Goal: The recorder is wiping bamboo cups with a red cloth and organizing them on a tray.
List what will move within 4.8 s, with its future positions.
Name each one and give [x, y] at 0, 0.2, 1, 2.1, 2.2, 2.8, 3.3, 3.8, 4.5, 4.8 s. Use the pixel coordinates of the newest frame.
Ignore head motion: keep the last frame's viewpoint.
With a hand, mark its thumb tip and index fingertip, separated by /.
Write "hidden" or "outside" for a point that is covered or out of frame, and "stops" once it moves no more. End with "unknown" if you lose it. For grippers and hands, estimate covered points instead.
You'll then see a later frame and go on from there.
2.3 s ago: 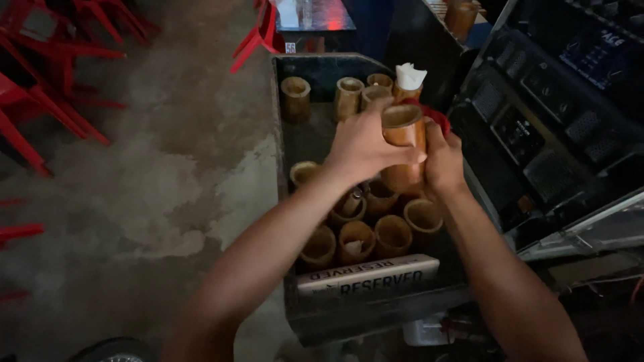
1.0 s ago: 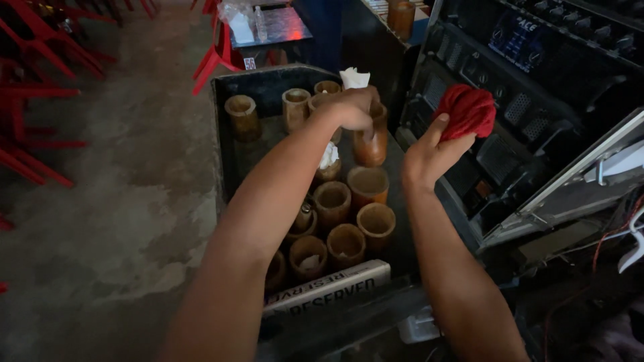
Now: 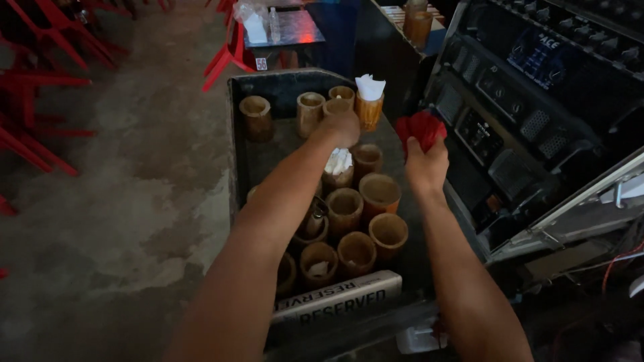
red cloth: [421, 131] [416, 132] [406, 123] [313, 159] [327, 142] [363, 135] [363, 153] [327, 153] [345, 135] [364, 116]
tan bamboo cup: [338, 111] [339, 113] [336, 89] [315, 154] [318, 165] [331, 170] [333, 170] [323, 152] [333, 161] [337, 162]
left hand: [345, 145]/[345, 137] [334, 118]/[333, 101] [336, 71]/[318, 45] [293, 114]/[301, 126] [294, 116]/[303, 126] [312, 127]/[316, 139] [297, 125]/[313, 123] [293, 118]/[314, 134] [324, 135]/[320, 138] [304, 123]/[327, 143]
right hand: [414, 137]/[437, 132] [407, 141]/[432, 133] [399, 131]/[404, 115] [297, 186]/[312, 146] [310, 145]/[333, 119] [362, 125]/[347, 128] [355, 138]/[334, 140] [312, 167]/[329, 135] [333, 152]/[338, 125] [360, 121]/[352, 112]

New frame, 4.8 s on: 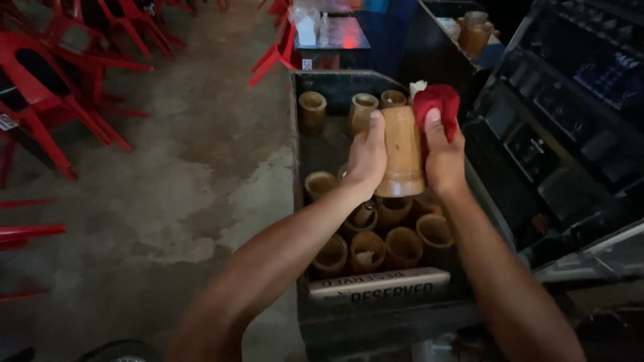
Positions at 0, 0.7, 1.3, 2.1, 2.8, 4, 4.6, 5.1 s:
red cloth: [437, 109] [388, 152] [432, 122] [453, 119] hidden [447, 114] [445, 133] [439, 115]
tan bamboo cup: [399, 152] [377, 120] [391, 136] [414, 143] [418, 143] [413, 148] [406, 152] [404, 164]
left hand: [373, 110]/[388, 134] [352, 96]/[381, 116] [387, 110]/[384, 121] [395, 116]/[397, 138] [402, 115]/[406, 110] [394, 116]/[398, 140] [394, 118]/[390, 112] [393, 119]/[394, 118]
right hand: [432, 113]/[423, 104] [378, 173]/[383, 153] [407, 128]/[419, 109] [448, 121]/[415, 118] [448, 123]/[417, 113] [451, 118]/[414, 112] [449, 124]/[416, 117] [444, 122]/[411, 123]

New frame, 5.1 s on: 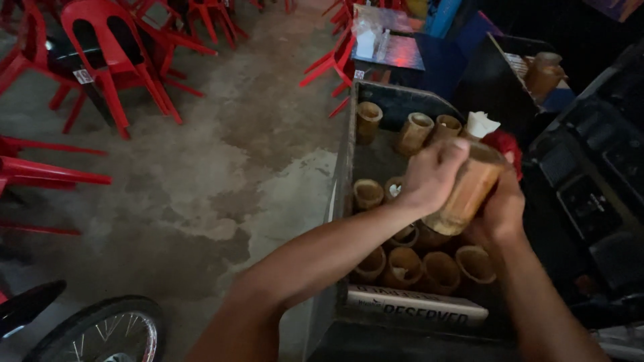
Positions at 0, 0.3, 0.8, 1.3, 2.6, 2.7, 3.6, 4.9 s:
red cloth: [504, 149] [489, 162] [495, 164] [502, 159] [506, 166] [507, 165] [505, 161] [467, 174]
tan bamboo cup: [464, 188] [450, 171] [455, 157] [463, 177] [403, 165] [403, 166] [403, 166] hidden
cracked bamboo cup: [367, 122] [367, 122] [367, 122] [367, 122] [367, 122] [367, 122] [395, 111] [430, 190]
left hand: [460, 144]/[456, 144] [434, 126]/[440, 137] [449, 134]/[440, 133] [451, 131]/[454, 150] [420, 168]/[405, 154] [410, 148]/[387, 135] [399, 106]/[391, 87] [440, 152]/[421, 147]
right hand: [509, 157]/[473, 152] [483, 162]/[495, 141] [465, 167]/[500, 143] [495, 164]/[465, 160] [495, 165]/[516, 151] [497, 164]/[518, 151] [493, 163]/[508, 152] [467, 183]/[468, 164]

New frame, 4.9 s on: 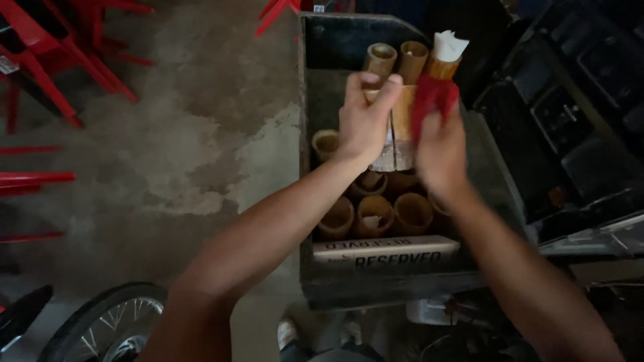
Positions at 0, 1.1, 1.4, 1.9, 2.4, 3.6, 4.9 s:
red cloth: [434, 104] [463, 93] [445, 85] [452, 88] [425, 98] [440, 88] [383, 126]
cracked bamboo cup: [390, 129] [416, 126] [397, 118] [404, 119] [388, 114] [391, 126] [367, 92]
left hand: [401, 82]/[383, 81] [417, 88]/[404, 99] [392, 79]/[388, 82] [390, 81]/[389, 93] [398, 77]/[388, 76] [398, 85]/[383, 80] [362, 65]/[373, 72]
right hand: [434, 114]/[435, 93] [470, 87]/[447, 88] [444, 88]/[432, 82] [454, 92]/[436, 89] [405, 119]/[425, 89] [430, 100]/[435, 78] [382, 150]/[383, 132]

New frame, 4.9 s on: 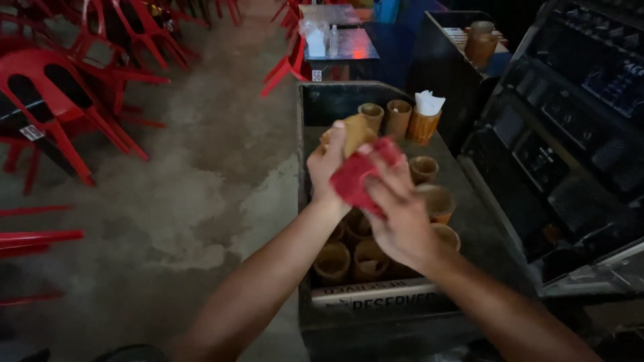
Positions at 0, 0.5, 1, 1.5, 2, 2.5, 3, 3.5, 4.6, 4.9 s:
red cloth: [362, 176] [420, 132] [420, 155] [422, 162] [476, 149] [481, 146] [484, 146] [489, 147] [485, 141] [484, 138]
cracked bamboo cup: [348, 147] [395, 178] [382, 169] [381, 138] [337, 128] [329, 146] [388, 149] [395, 148] stops
left hand: [341, 125]/[352, 130] [391, 159]/[394, 139] [409, 166]/[367, 134] [404, 140]/[380, 104] [351, 127]/[326, 85] [337, 156]/[329, 127] [395, 152]/[389, 133] [386, 128]/[370, 99] [376, 126]/[371, 115] [367, 122]/[364, 113]
right hand: [364, 197]/[362, 181] [437, 139]/[408, 138] [431, 142]/[402, 136] [430, 144]/[411, 152] [491, 141]/[480, 132] [492, 140]/[502, 138] [496, 137]/[482, 145] [499, 136]/[495, 132] [487, 131]/[484, 127] [487, 128]/[485, 122]

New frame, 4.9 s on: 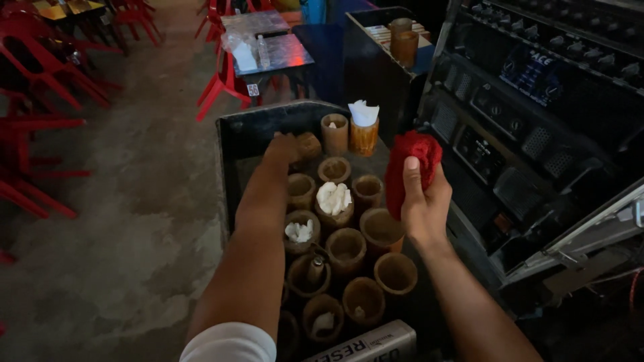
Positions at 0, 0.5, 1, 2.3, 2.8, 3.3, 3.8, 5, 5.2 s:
red cloth: [413, 167] [386, 176] [333, 175] [362, 173] [366, 178] [331, 180] [348, 215] [352, 199] [336, 207]
pale-rimmed bamboo cup: [304, 149] [283, 131] [302, 223] [323, 234] [324, 252] [306, 252] [316, 252] [312, 244] [298, 243]
left hand: [303, 145]/[298, 135] [277, 135]/[291, 133] [300, 185]/[306, 181] [305, 201]/[324, 196] [308, 209]/[314, 188] [285, 201]/[300, 193] [283, 203]/[305, 189] [284, 189]/[294, 194] [278, 190]/[288, 194]
right hand: [412, 159]/[411, 148] [381, 173]/[398, 152] [322, 171]/[322, 169] [362, 170]/[340, 160] [343, 195]/[350, 166] [342, 181]/[331, 179] [359, 186]/[321, 181] [354, 187]/[324, 181] [329, 201]/[332, 174]

